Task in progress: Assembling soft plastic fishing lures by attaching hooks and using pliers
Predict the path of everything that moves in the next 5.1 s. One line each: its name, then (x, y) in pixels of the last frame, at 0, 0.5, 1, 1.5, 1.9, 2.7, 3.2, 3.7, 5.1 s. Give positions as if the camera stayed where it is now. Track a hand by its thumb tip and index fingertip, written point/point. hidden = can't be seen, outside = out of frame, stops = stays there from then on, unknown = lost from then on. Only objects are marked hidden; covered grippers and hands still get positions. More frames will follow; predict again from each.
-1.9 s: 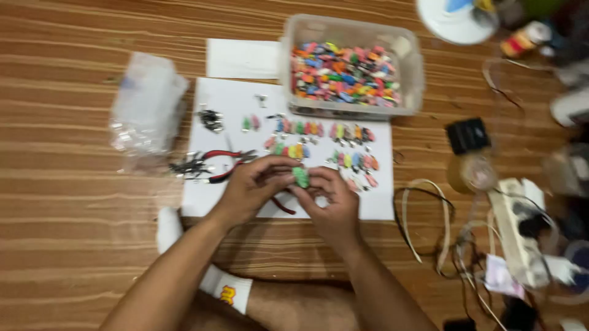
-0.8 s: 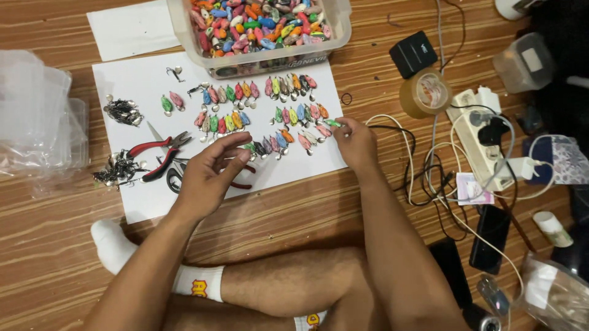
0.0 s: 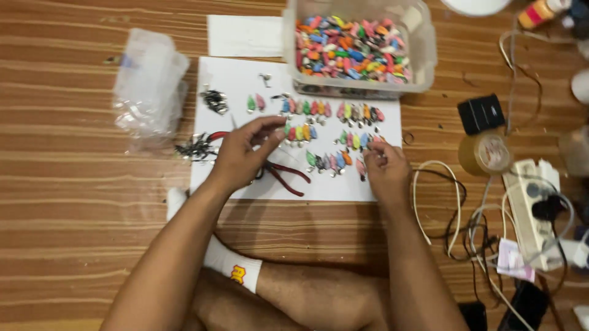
black fishing hook with spinner blade: (279, 97) (279, 97) (280, 99) (272, 94) (299, 166) (305, 163) (306, 165) (294, 159) (261, 151)
small pliers with red and black handles: (217, 137) (217, 137) (217, 137) (217, 137) (217, 137) (240, 143) (226, 133) (262, 167) (233, 152)
left hand: (284, 137)/(284, 120) (231, 122)/(233, 111) (225, 114)/(228, 102) (234, 114)/(237, 101) (283, 165)/(285, 162) (243, 158)/(235, 148) (227, 143)/(219, 145) (258, 174)/(266, 168) (239, 154)/(224, 165)
right hand: (365, 156)/(368, 149) (297, 154)/(299, 145) (280, 100)/(280, 93) (268, 99)/(267, 96) (302, 181)/(298, 166) (310, 172)/(309, 173) (311, 168)/(309, 169) (297, 167)/(298, 172) (281, 192)/(284, 169)

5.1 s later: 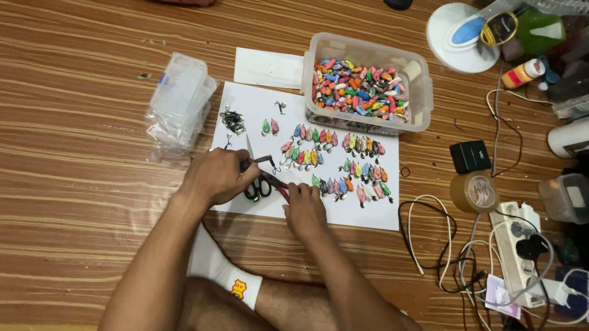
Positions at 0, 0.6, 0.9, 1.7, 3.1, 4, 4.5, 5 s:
black fishing hook with spinner blade: (273, 165) (274, 178) (279, 183) (282, 182) (279, 165) (282, 159) (281, 166) (280, 170)
red-handled long-nose pliers: (282, 188) (324, 188) (316, 190) (316, 191) (283, 204) (283, 200) (287, 207) (289, 204)
left hand: (258, 164)/(240, 174) (266, 170)/(245, 178) (269, 176)/(249, 181) (270, 174)/(251, 180) (270, 164)/(247, 169) (270, 158)/(253, 166) (274, 161)/(245, 167) (276, 163)/(245, 166)
right hand: (286, 207)/(291, 186) (323, 201)/(324, 194) (326, 199)/(318, 189) (321, 198)/(322, 198) (283, 210)/(293, 174) (285, 206)/(293, 171) (292, 214)/(297, 177) (279, 222)/(289, 172)

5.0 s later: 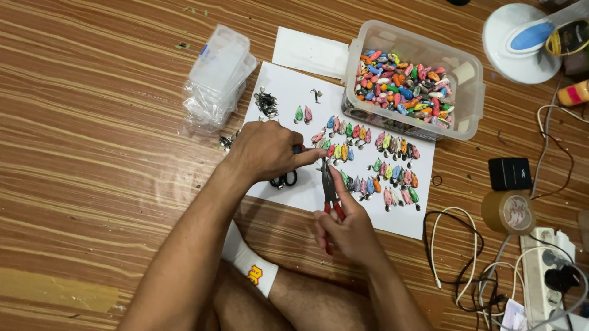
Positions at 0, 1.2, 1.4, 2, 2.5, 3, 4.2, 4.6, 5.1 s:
black fishing hook with spinner blade: (324, 163) (334, 171) (344, 176) (358, 181) (360, 187) (352, 179) (352, 191) (350, 183) (356, 188)
small pliers with red and black handles: (298, 149) (307, 158) (305, 148) (297, 145) (288, 156) stops
red-handled long-nose pliers: (331, 200) (359, 191) (378, 184) (398, 179) (408, 184) (395, 204) (394, 220) (391, 209) (395, 203)
left hand: (321, 155)/(287, 154) (327, 161)/(302, 165) (320, 156)/(301, 150) (310, 152)/(299, 138) (354, 195)/(360, 165) (350, 191)/(365, 173) (345, 210)/(367, 194) (340, 189)/(356, 168) (352, 184)/(355, 176)
right hand: (316, 215)/(332, 166) (342, 183)/(340, 182) (360, 181)/(353, 181) (381, 175)/(371, 176) (384, 187)/(384, 171) (390, 213)/(382, 193) (387, 231)/(387, 228) (382, 217)/(375, 198) (363, 197)/(362, 193)

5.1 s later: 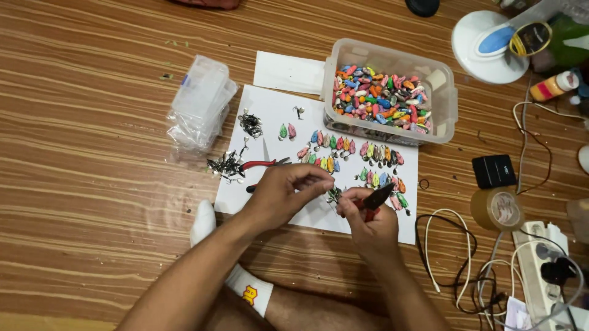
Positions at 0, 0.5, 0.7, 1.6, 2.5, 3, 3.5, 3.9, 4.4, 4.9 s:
black fishing hook with spinner blade: (334, 194) (326, 192) (326, 192) (318, 182) (276, 148) (277, 149) (288, 154) (298, 157) (309, 162) (317, 170)
red-handled long-nose pliers: (370, 204) (330, 208) (326, 206) (330, 198) (279, 186) (293, 193) stops
thin metal needle: hidden hidden hidden hidden hidden hidden hidden hidden (353, 173) (333, 179)
left hand: (328, 190)/(331, 182) (322, 180)/(326, 170) (321, 179)/(325, 169) (315, 176)/(314, 166) (275, 140)/(269, 127) (279, 143)/(277, 133) (284, 150)/(283, 140) (285, 153)/(285, 138) (308, 165)/(310, 153) (314, 175)/(319, 166)
right hand: (342, 201)/(342, 198) (331, 203)/(333, 198) (332, 204)/(333, 198) (354, 203)/(347, 186) (286, 195)/(296, 182) (308, 182)/(311, 176) (306, 181)/(307, 176) (303, 179)/(303, 173) (387, 182)/(378, 179) (384, 198)/(376, 193)

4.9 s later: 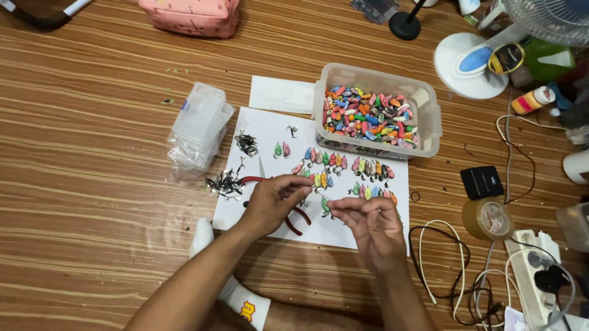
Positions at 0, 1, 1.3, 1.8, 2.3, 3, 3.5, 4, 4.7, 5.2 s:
black fishing hook with spinner blade: (310, 189) (313, 192) (321, 211) (322, 203) (321, 199) hidden hidden hidden hidden hidden
thin metal needle: (325, 198) (323, 199) (324, 210) (326, 205) (324, 199) hidden hidden hidden hidden hidden
clear plastic tub of colorful lures: (376, 110) (376, 110) (376, 110) (376, 110) (376, 110) (376, 110) (376, 110) (388, 118) stops
left hand: (307, 194)/(312, 185) (310, 196)/(314, 189) (320, 215)/(319, 175) (317, 202)/(318, 202) (317, 198)/(319, 204) (327, 188)/(330, 181) (302, 162)/(305, 161) (345, 125)/(335, 133) (340, 106)/(339, 102) (339, 96)/(339, 103)
right hand: (373, 214)/(366, 210) (370, 219)/(363, 215) (328, 213)/(322, 215) (330, 207)/(328, 204) (329, 206)/(329, 198) (333, 188)/(328, 182) (363, 162)/(370, 140) (362, 166)/(361, 152) (368, 165)/(361, 152) (368, 165)/(361, 152)

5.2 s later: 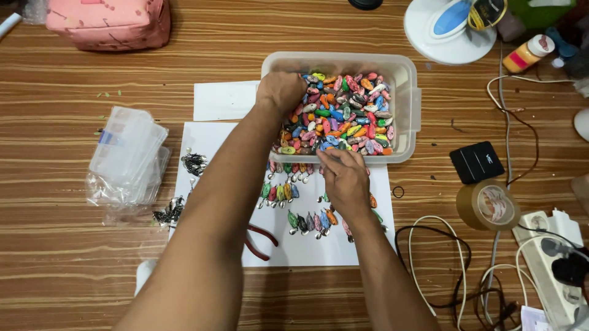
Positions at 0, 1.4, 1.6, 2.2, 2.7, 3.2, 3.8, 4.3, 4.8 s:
thin metal needle: hidden hidden hidden hidden (240, 225) (237, 228) (262, 210) (267, 193) (283, 179)
clear plastic tub of colorful lures: (340, 108) (308, 114) stops
orange soft plastic lure: hidden hidden (264, 217) (259, 214) (255, 212) (258, 211) (243, 208) (243, 205) (254, 177)
left hand: (288, 87)/(290, 94) (265, 224)/(248, 184) (264, 229)/(245, 189) (255, 222)/(253, 205) (260, 223)/(256, 207) (265, 223)/(258, 206) (230, 213)/(235, 195) (233, 218)/(241, 189) (228, 200)/(228, 186)
right hand: (327, 166)/(316, 153) (254, 224)/(248, 216) (251, 228)/(245, 218) (233, 235)/(231, 228) (247, 222)/(243, 216) (243, 227)/(238, 217) (297, 209)/(288, 201) (291, 208)/(281, 196) (311, 203)/(303, 178)

